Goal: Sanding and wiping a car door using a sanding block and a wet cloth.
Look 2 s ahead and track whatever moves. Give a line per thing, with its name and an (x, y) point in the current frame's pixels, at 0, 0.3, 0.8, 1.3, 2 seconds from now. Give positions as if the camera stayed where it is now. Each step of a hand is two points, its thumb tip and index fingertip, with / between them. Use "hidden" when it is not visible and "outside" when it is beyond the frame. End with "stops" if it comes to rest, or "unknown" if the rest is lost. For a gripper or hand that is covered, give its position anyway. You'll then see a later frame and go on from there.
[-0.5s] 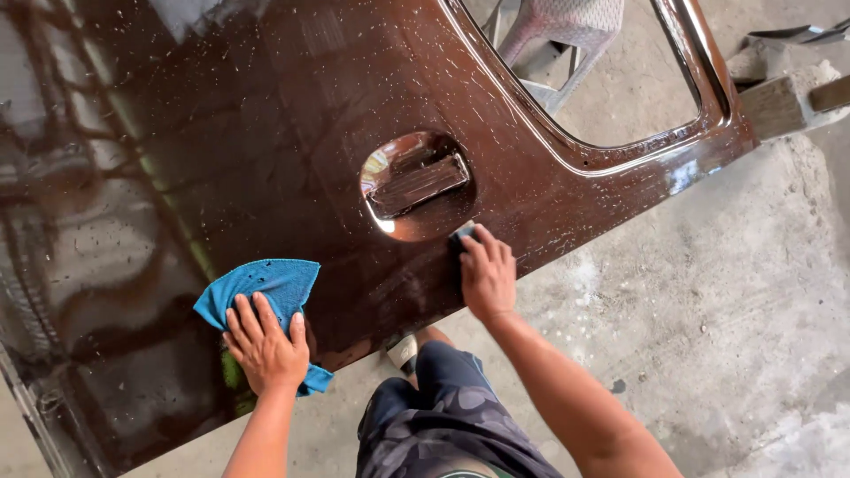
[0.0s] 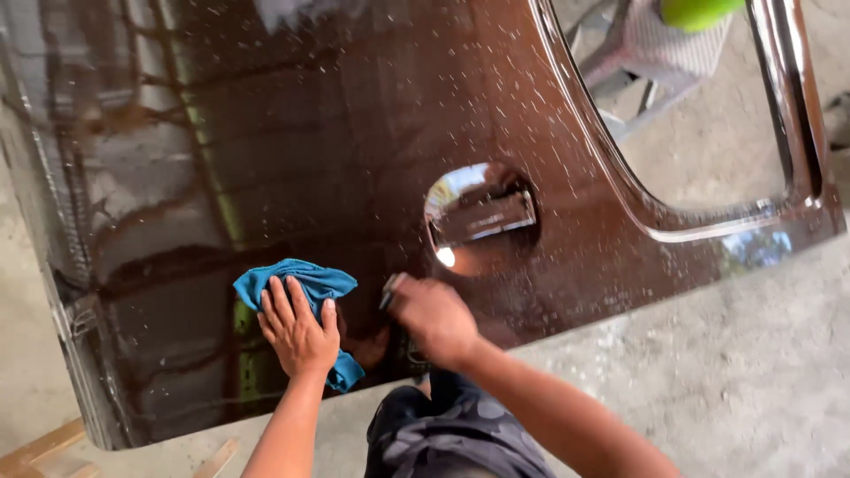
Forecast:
blue cloth: (300, 292) (291, 274) (288, 260) (254, 242) (188, 271)
small dark sanding block: (393, 292) (384, 231) (422, 139) (371, 178) (271, 292)
left hand: (331, 296)/(290, 272) (325, 278)/(281, 258) (322, 267)/(282, 242) (289, 249)/(248, 223) (216, 292)/(177, 272)
right hand: (411, 318)/(396, 301) (405, 263)/(375, 238) (411, 183)/(394, 159) (375, 222)/(355, 203) (300, 300)/(272, 289)

